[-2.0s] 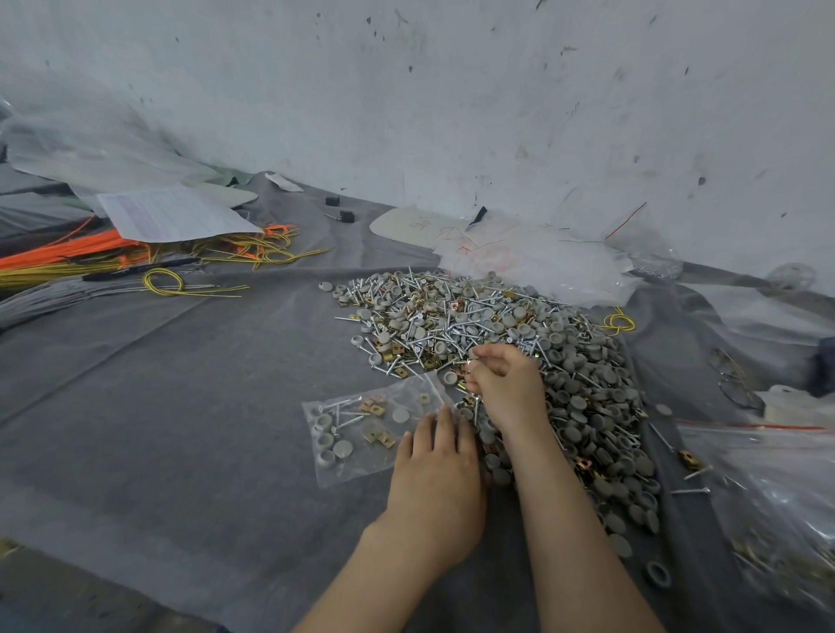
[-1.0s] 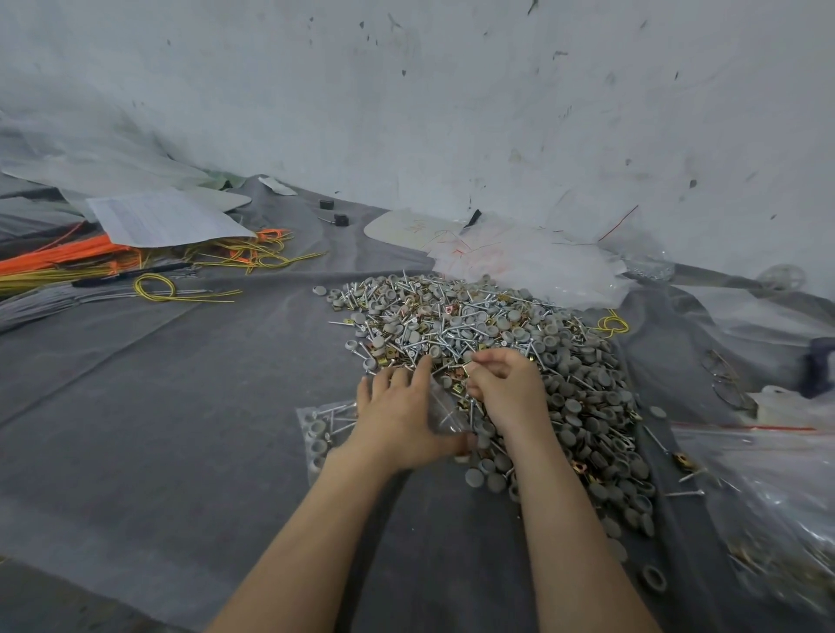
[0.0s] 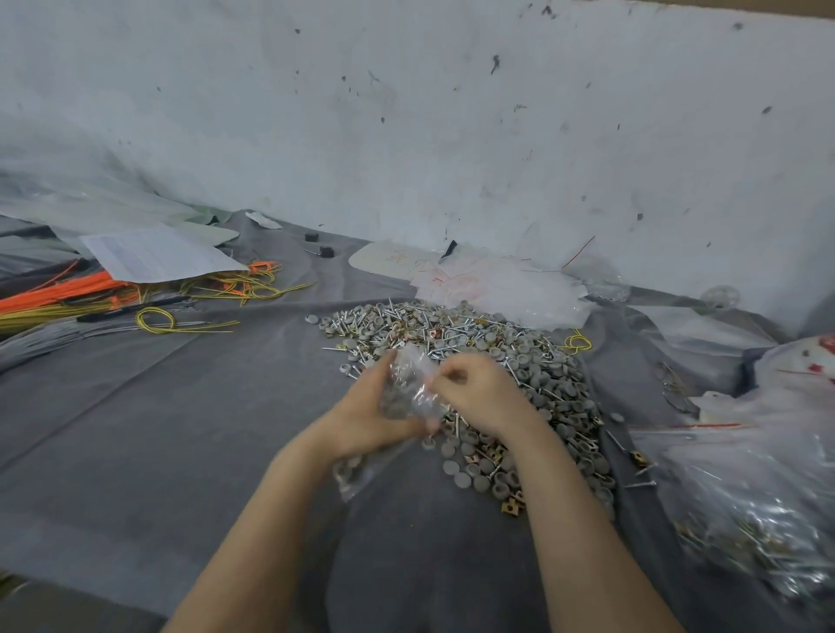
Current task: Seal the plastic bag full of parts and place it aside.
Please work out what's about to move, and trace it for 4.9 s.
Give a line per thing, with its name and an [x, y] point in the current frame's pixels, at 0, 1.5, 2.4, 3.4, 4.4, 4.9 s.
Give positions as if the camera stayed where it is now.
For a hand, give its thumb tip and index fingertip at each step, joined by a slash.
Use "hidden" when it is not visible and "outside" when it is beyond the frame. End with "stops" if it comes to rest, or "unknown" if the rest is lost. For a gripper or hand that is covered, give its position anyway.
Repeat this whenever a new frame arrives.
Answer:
clear zip bag of caps, nuts and screws: [389, 418] [499, 388] hidden hidden hidden hidden
clear zip bag: hidden hidden hidden hidden [491, 278] [474, 303]
left hand: [439, 420]/[400, 344] [498, 326]/[486, 338] [770, 309]/[746, 323] [584, 282]/[580, 280] [453, 263]/[451, 264] [487, 292]/[483, 315]
right hand: [424, 377]/[427, 393] [488, 323]/[490, 326] [790, 362]/[786, 351] [622, 310]/[614, 301] [524, 284]/[528, 272] [482, 335]/[485, 330]

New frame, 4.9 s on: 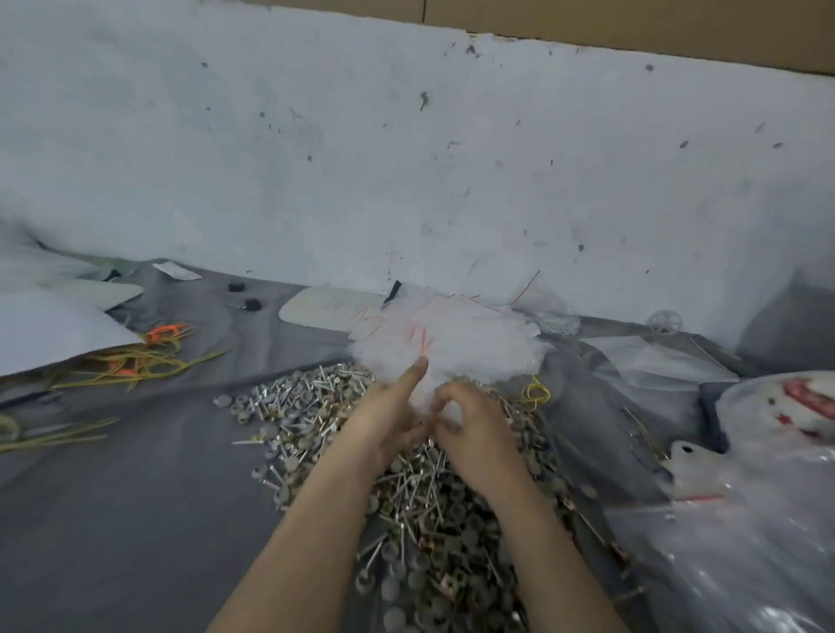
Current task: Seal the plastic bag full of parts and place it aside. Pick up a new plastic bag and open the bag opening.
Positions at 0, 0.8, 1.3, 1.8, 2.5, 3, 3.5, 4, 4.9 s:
clear zip bag: [418, 366] [360, 481] [346, 458] [434, 420] [355, 440] [333, 455] [334, 463] [338, 469] [372, 451]
empty clear zip bag: hidden [303, 464] [287, 452] [98, 497] stops
empty clear zip bag: hidden [318, 510] [308, 473] [179, 497] [154, 624] stops
left hand: [428, 365]/[427, 388] [347, 473]/[362, 468] [325, 449]/[346, 434] [257, 434]/[257, 444] [377, 478]/[394, 480] [379, 481]/[388, 492] [385, 482]/[386, 508] [391, 486]/[397, 506] [356, 478]/[354, 502]
right hand: [426, 419]/[428, 416] [416, 477]/[409, 440] [358, 481]/[383, 417] [471, 429]/[450, 430] [423, 444]/[369, 434] [382, 472]/[382, 466] [382, 472]/[383, 469] [400, 464]/[389, 489] [425, 466]/[430, 484]

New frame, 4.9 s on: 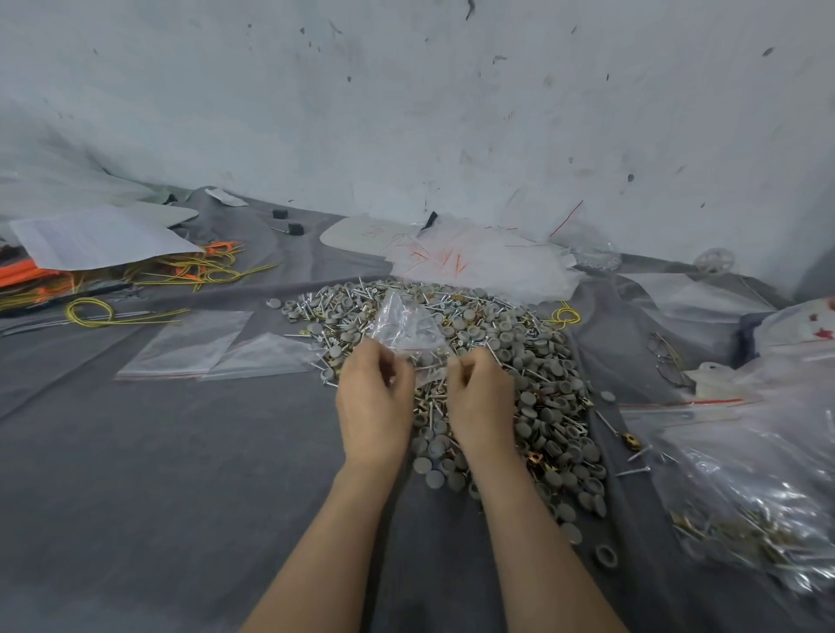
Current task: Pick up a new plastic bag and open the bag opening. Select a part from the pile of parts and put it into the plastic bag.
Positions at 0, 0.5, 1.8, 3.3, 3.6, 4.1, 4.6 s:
clear zip bag: [407, 334] [431, 312] [328, 420] [317, 347] [303, 342] [305, 432] [295, 431]
left hand: [393, 354]/[390, 371] [444, 346]/[406, 312] [427, 416]/[404, 318] [376, 276]/[315, 240] [359, 301]/[309, 239] [405, 394]/[381, 324] [394, 384]/[348, 323]
right hand: [454, 353]/[458, 367] [496, 305]/[449, 306] [421, 317]/[395, 378] [405, 440]/[407, 429] [411, 416]/[416, 425] [390, 369]/[380, 377] [387, 431]/[390, 426]

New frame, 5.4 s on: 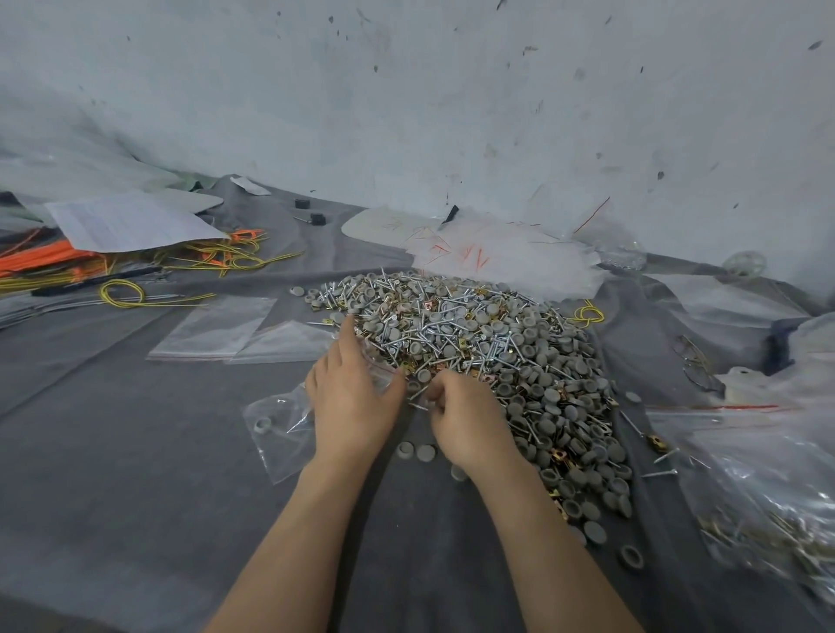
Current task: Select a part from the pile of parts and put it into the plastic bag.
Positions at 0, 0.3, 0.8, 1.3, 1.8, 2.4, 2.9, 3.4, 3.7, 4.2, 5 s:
clear zip bag: [308, 420] [306, 420] [304, 428] [316, 419] [311, 421] [311, 421] [296, 426] stops
left hand: [400, 365]/[346, 309] [400, 367]/[346, 308] [417, 390]/[362, 321] [416, 381]/[377, 320] [414, 376]/[369, 325] [409, 378]/[367, 325] [387, 374]/[339, 325] [384, 370]/[334, 325] [382, 370]/[334, 325] [395, 380]/[349, 327] [394, 383]/[350, 328]
right hand: [436, 396]/[426, 388] [392, 449]/[402, 435] [444, 369]/[445, 370] [419, 366]/[406, 356] [435, 388]/[428, 383] [407, 357]/[413, 353] [400, 390]/[387, 375] [430, 366]/[429, 363] [408, 367]/[415, 357] [418, 382]/[425, 366] [426, 371]/[430, 362]

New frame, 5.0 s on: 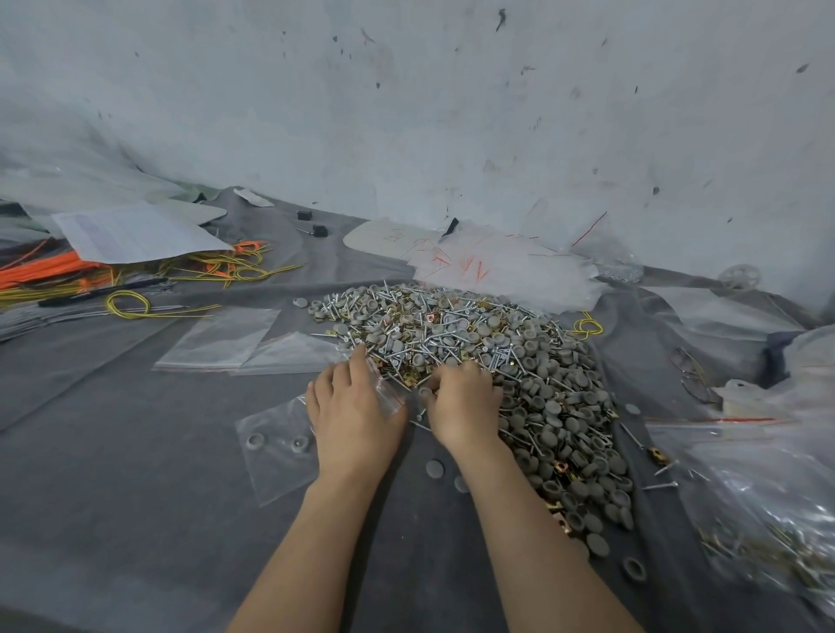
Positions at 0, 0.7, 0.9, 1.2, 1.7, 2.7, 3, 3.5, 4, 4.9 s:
clear zip bag: [304, 439] [316, 433] [332, 430] [348, 432] [341, 431] [350, 425] [350, 425] [348, 412] [306, 340] [360, 416]
gray plastic cap: [256, 441] [256, 441] [288, 432] [300, 430] [297, 429] [297, 429] [297, 429] [304, 429] hidden hidden
gray plastic cap: [300, 444] [300, 444] [329, 436] [341, 435] [334, 435] [334, 435] [334, 435] hidden hidden hidden
left hand: [397, 395]/[354, 340] [405, 392]/[365, 332] [415, 381]/[377, 312] [444, 424]/[407, 351] [431, 419]/[394, 352] [459, 419]/[446, 350] [456, 419]/[449, 351] [429, 387]/[375, 305] [366, 273]/[281, 222] [445, 385]/[417, 336]
right hand: [429, 383]/[432, 374] [415, 342]/[405, 346] [406, 375]/[401, 391] [420, 387]/[417, 393] [422, 394]/[420, 398] [432, 389]/[422, 397] [433, 387]/[422, 393] [413, 375]/[408, 371] [454, 392]/[459, 396] [440, 361]/[439, 362]

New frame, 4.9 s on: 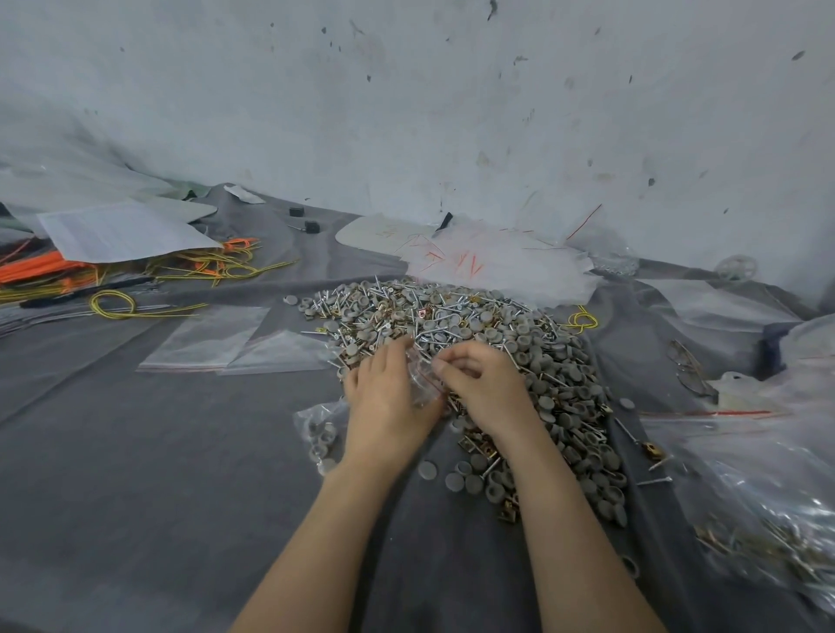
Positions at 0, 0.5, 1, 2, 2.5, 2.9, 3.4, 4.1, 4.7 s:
left hand: [436, 382]/[406, 332] [407, 357]/[359, 323] [410, 364]/[367, 327] [393, 356]/[344, 325] [393, 355]/[344, 326] [400, 359]/[349, 325] [411, 374]/[368, 328] [411, 374]/[368, 328] [421, 387]/[385, 332]
right hand: [430, 358]/[429, 359] [408, 419]/[416, 411] [428, 413]/[425, 410] [408, 392]/[406, 388] [403, 405]/[407, 384] [416, 406]/[414, 374] [430, 333]/[430, 326] [444, 380]/[443, 373] [420, 358]/[417, 357]

